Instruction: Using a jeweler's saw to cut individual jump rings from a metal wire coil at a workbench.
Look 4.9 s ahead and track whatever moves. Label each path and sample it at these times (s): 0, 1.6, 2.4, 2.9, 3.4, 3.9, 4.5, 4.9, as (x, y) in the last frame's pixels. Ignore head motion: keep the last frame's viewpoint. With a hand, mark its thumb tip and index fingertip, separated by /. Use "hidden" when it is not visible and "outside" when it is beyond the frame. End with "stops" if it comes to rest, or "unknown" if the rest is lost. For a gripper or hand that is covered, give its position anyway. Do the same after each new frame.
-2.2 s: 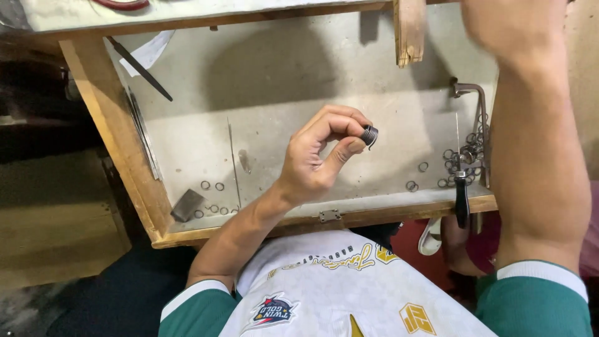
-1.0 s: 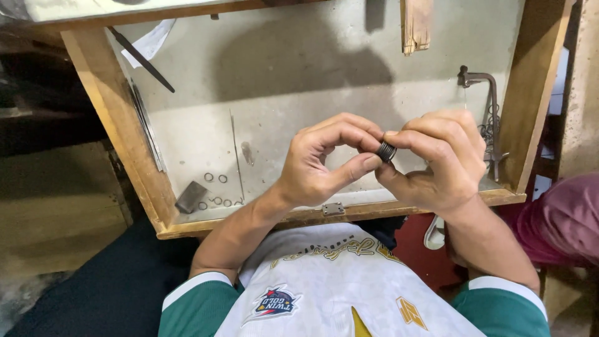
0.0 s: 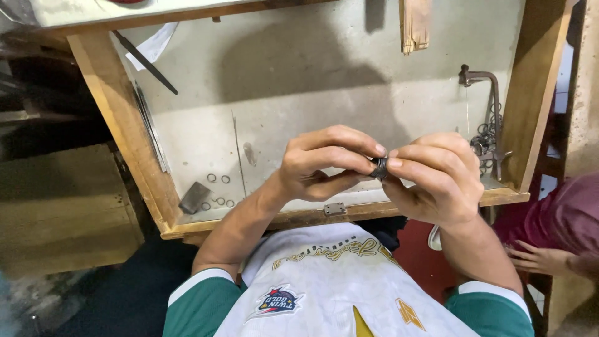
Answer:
dark metal wire coil: (379, 168) (371, 138) (381, 132) (381, 153) (376, 137) (382, 134) stops
slender steel needle file: hidden hidden (459, 226) (437, 236) (431, 238) (432, 237) (437, 234) (438, 235)
left hand: (372, 175)/(374, 172) (364, 143)/(363, 140) (377, 144)/(372, 135) (378, 163)/(375, 157) (375, 149)/(369, 139) (378, 145)/(373, 137) stops

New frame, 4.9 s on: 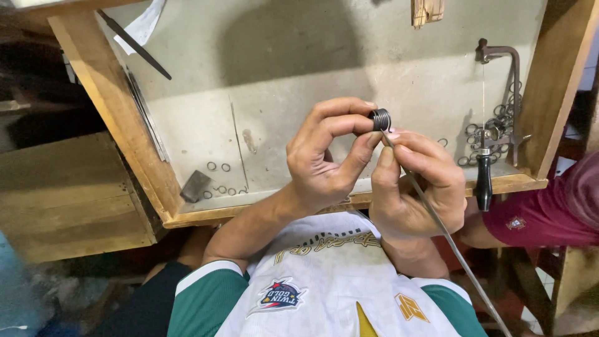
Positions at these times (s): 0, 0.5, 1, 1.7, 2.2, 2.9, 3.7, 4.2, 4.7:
dark metal wire coil: (381, 120) (381, 118) (379, 118) (379, 119) (379, 119) (378, 119) (379, 120) (382, 127) (391, 147)
slender steel needle file: (446, 232) (446, 232) (442, 233) (442, 232) (447, 231) (447, 231) (448, 231) (456, 225) (433, 205)
left hand: (378, 132)/(373, 123) (378, 131)/(372, 122) (377, 131)/(371, 122) (377, 131)/(371, 122) (376, 131)/(370, 122) (375, 131)/(370, 123) (376, 131)/(371, 123) (373, 139)/(373, 129) (379, 154)/(383, 149)
right hand: (383, 143)/(398, 152) (384, 140)/(399, 150) (383, 138)/(397, 148) (383, 140)/(398, 149) (381, 140)/(396, 149) (381, 140)/(396, 150) (381, 140)/(396, 150) (434, 154)/(437, 155) (389, 162)/(413, 141)

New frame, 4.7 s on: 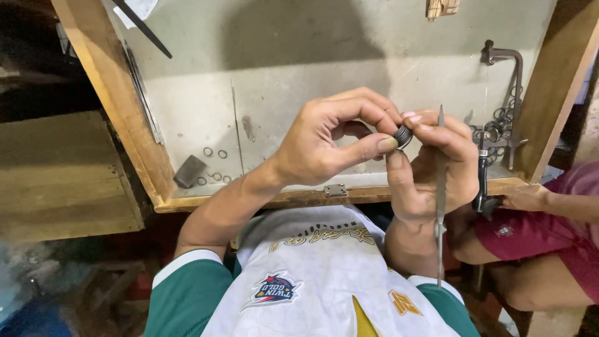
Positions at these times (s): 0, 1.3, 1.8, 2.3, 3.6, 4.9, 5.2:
dark metal wire coil: (402, 136) (356, 177) (382, 155) (384, 150) (413, 110) (431, 24) (431, 26)
slender steel needle file: (441, 197) (388, 223) (402, 198) (403, 195) (438, 163) (499, 126) (547, 47)
left hand: (390, 142)/(394, 137) (346, 173)/(354, 171) (370, 156)/(375, 154) (374, 152)/(378, 149) outside (422, 20)/(427, 12) (421, 22)/(427, 10)
right hand: (399, 151)/(425, 131) (350, 182)/(375, 191) (373, 164)/(403, 158) (374, 158)/(403, 154) (404, 116)/(432, 109) (468, 54)/(480, 38) (472, 20)/(468, 22)

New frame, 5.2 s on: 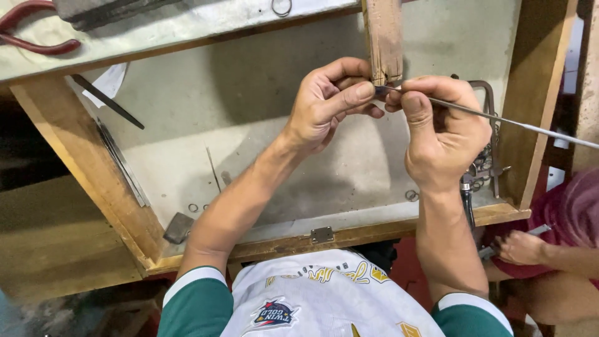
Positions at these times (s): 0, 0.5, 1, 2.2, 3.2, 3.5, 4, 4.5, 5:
slender steel needle file: (491, 117) (486, 117) (481, 117) (483, 123) (488, 126) (489, 127) (489, 128) (488, 133) (488, 133)
right hand: (413, 93)/(414, 89) (399, 92)/(408, 92) stops

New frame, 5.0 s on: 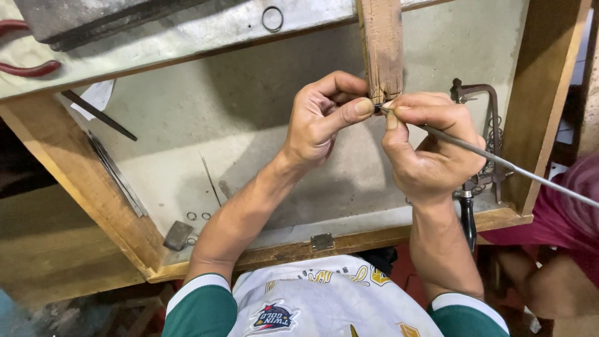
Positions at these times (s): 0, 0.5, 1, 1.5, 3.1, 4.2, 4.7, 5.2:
dark metal wire coil: (378, 109) (378, 109) (377, 109) (378, 109) (373, 110) (368, 119) (376, 110) (375, 109)
jeweler's saw with black handle: (486, 165) (486, 165) (486, 165) (486, 165) (486, 165) (477, 120) (471, 83) (463, 83)
left hand: (367, 107)/(368, 92) (369, 107)/(367, 94) (368, 106)/(367, 93) (368, 106)/(368, 93) (360, 117)/(377, 95) (361, 121)/(372, 120) (369, 108)/(374, 107) (366, 105)/(371, 112)
right hand: (395, 111)/(405, 115) (397, 111)/(407, 116) (395, 110)/(406, 114) (395, 110)/(406, 115) outside/(556, 28) (388, 125)/(400, 116) (383, 109)/(393, 106) (387, 107)/(391, 109)

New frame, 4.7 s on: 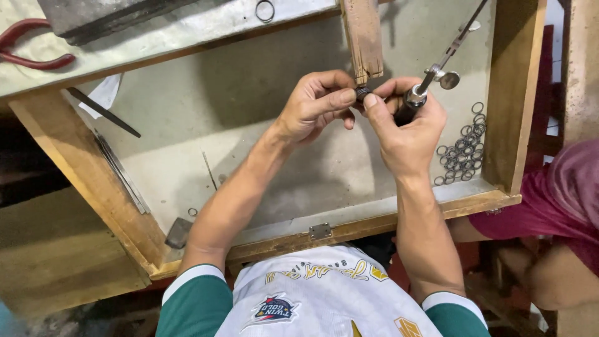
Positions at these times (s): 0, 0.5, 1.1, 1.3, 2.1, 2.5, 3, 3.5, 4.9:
jeweler's saw with black handle: (443, 62) (437, 63) (437, 59) (436, 58) (455, 96) (386, 96) (384, 96) (402, 93) (371, 107)
right hand: (369, 93)/(377, 91) (373, 92)/(376, 94) (374, 89)/(376, 91) (371, 87)/(375, 87) (407, 140)/(417, 96) (376, 144)/(375, 119) (375, 144)/(371, 121) (383, 142)/(376, 119) (360, 145)/(360, 129)

